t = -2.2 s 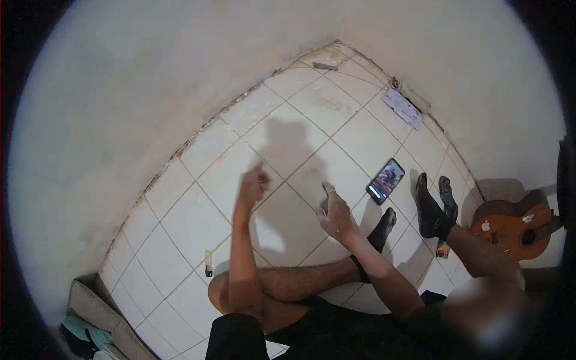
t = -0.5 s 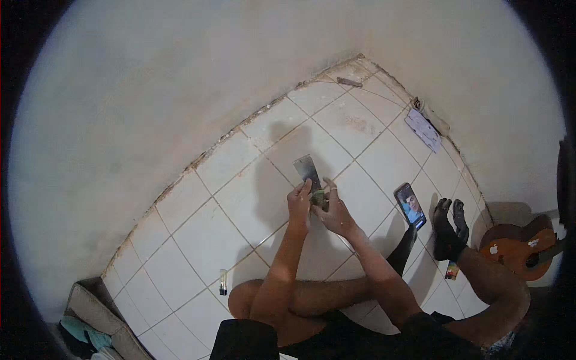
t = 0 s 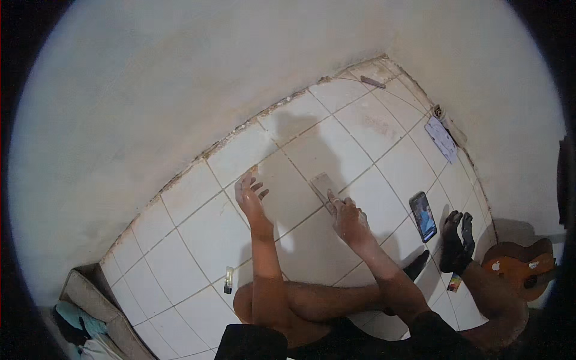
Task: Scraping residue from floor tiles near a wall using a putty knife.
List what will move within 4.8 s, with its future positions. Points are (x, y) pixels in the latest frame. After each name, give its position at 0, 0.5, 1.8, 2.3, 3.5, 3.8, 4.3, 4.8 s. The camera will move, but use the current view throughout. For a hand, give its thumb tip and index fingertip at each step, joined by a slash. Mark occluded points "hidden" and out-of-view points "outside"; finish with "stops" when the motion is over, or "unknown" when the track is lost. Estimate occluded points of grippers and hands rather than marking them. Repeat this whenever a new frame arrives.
putty knife with green handle: (333, 202) (314, 177) (312, 172) (315, 177) (309, 172) (307, 171) stops
left hand: (248, 177)/(251, 174) (247, 178)/(249, 177) (240, 178)/(243, 176) (239, 179)/(242, 176) (242, 180)/(244, 176) (243, 179)/(244, 178) (242, 179)/(245, 178) (262, 172)/(268, 177)
right hand: (337, 212)/(335, 195) (318, 187)/(316, 175) (318, 180)/(319, 178) (317, 183)/(319, 179) (310, 176)/(313, 175) (308, 173)/(312, 172) (306, 172)/(310, 167) (303, 174)/(309, 166)

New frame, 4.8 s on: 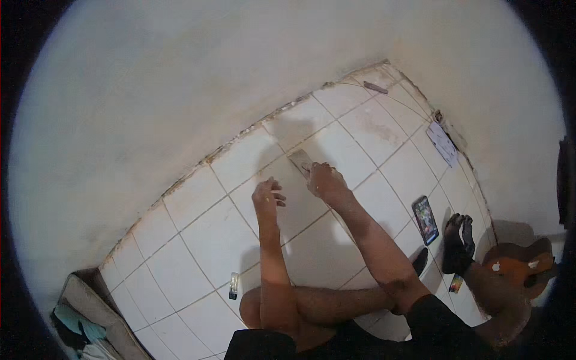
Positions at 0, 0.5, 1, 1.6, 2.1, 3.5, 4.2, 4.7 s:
putty knife with green handle: (311, 174) (317, 198) (314, 201) (316, 201) (326, 194) (308, 155) (314, 165) (313, 163)
left hand: (268, 177)/(273, 182) (317, 179)/(329, 195) (311, 178)/(322, 194) (313, 178)/(325, 193) (322, 180)/(324, 199) (264, 184)/(264, 180) (259, 184)/(262, 181) (259, 182)/(262, 182)
right hand: (309, 179)/(314, 171) (384, 211)/(385, 204) (435, 226)/(434, 223) (435, 213)/(434, 211) (326, 210)/(330, 182) (310, 161)/(311, 158) (314, 171)/(314, 166) (312, 169)/(313, 164)

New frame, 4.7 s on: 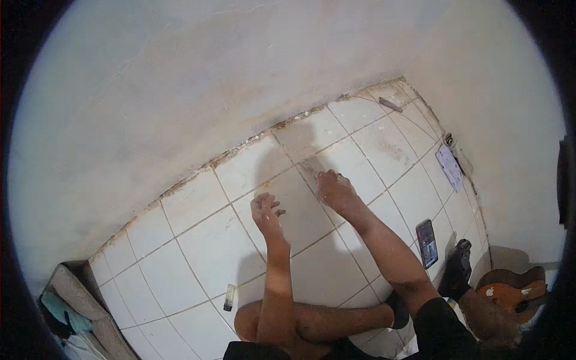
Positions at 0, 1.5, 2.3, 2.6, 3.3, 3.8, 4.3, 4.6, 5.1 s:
putty knife with green handle: (322, 178) (325, 175) (325, 177) (327, 174) (327, 175) (321, 161) (326, 174) stops
right hand: (320, 184)/(322, 179) (326, 182)/(326, 177) (327, 184)/(327, 179) (326, 182)/(327, 175) (328, 182)/(329, 178) (324, 172)/(324, 164) (326, 182)/(324, 174) (323, 176)/(326, 174) (321, 175)/(323, 169)

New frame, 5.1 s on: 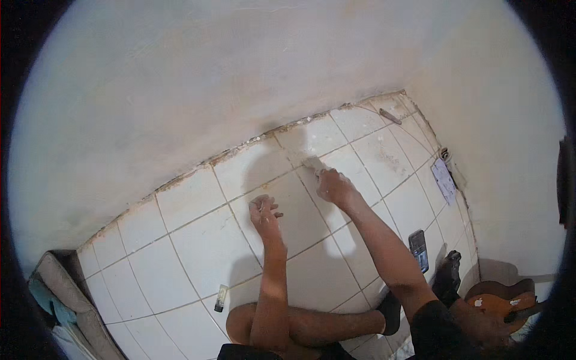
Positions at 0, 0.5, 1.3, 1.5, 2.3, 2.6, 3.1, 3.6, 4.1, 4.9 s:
putty knife with green handle: (322, 176) (317, 185) (313, 185) (312, 182) (306, 167) (308, 179) (301, 171) (301, 173) (293, 158) (300, 168)
right hand: (320, 181)/(321, 175) (317, 188)/(319, 183) (314, 189)/(314, 184) (314, 187)/(313, 182) (304, 171)/(304, 165) (308, 185)/(308, 180) (302, 181)/(301, 175) (298, 179)/(297, 172) (291, 169)/(291, 162) (298, 173)/(299, 169)

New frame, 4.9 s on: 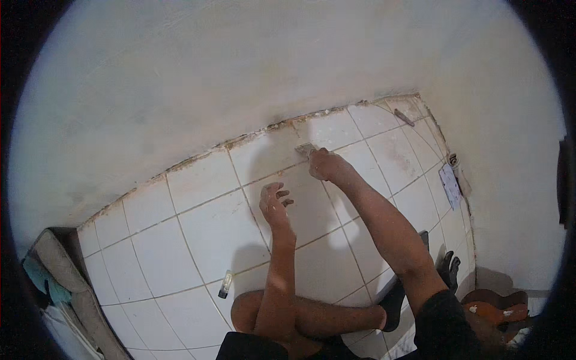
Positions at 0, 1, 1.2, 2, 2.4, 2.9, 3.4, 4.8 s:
putty knife with green handle: (316, 158) (316, 158) (311, 145) (351, 199) (329, 193) (326, 191) (324, 190) (339, 158)
right hand: (313, 164)/(314, 159) (313, 165)/(314, 160) (309, 151)/(309, 145) (342, 196)/(341, 180) (319, 178)/(323, 184) (314, 172)/(318, 181) (313, 173)/(316, 179) (318, 157)/(331, 149)

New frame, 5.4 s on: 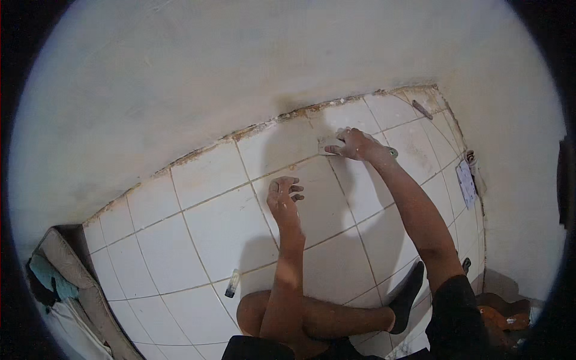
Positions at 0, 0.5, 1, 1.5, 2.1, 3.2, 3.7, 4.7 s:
putty knife with green handle: (353, 148) (352, 147) (355, 146) (362, 181) (364, 173) (371, 149) (369, 151) (368, 181)
right hand: (328, 150)/(341, 138) (323, 151)/(337, 138) (338, 141)/(344, 132) (356, 158)/(356, 161) (355, 152)/(356, 156) (360, 149)/(364, 140) (362, 149)/(362, 140) (353, 163)/(356, 169)

